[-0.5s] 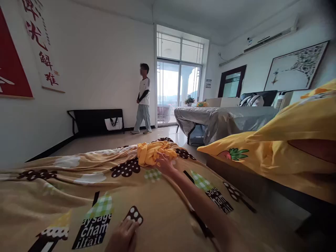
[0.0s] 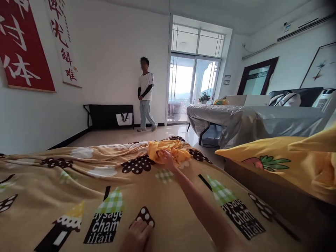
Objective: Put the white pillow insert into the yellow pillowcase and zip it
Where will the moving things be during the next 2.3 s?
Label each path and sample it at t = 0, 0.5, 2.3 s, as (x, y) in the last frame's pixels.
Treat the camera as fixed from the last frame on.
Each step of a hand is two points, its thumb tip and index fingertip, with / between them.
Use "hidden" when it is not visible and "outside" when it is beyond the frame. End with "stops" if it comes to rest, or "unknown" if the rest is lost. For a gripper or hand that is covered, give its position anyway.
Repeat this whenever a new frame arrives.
empty yellow zippered pillowcase: (165, 152) (178, 144) (154, 251)
left hand: (146, 234)/(151, 233) (140, 216)/(131, 195) outside/(107, 236)
right hand: (163, 154)/(159, 150) (195, 125)/(188, 91) outside

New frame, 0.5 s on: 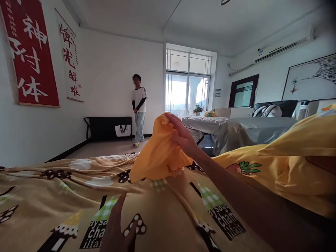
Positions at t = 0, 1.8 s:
empty yellow zippered pillowcase: (159, 150) (144, 247)
left hand: (133, 216)/(126, 196) outside/(103, 234)
right hand: (171, 136)/(164, 114) outside

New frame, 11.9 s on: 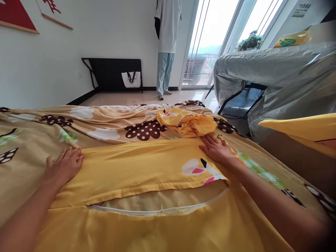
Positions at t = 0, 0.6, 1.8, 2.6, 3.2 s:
empty yellow zippered pillowcase: (152, 196) (151, 197) (167, 192) (155, 194) (154, 192)
right hand: (201, 144)/(201, 136) (200, 156)/(197, 146) (213, 136)/(209, 132) (173, 146)/(169, 140) (188, 149)/(188, 139)

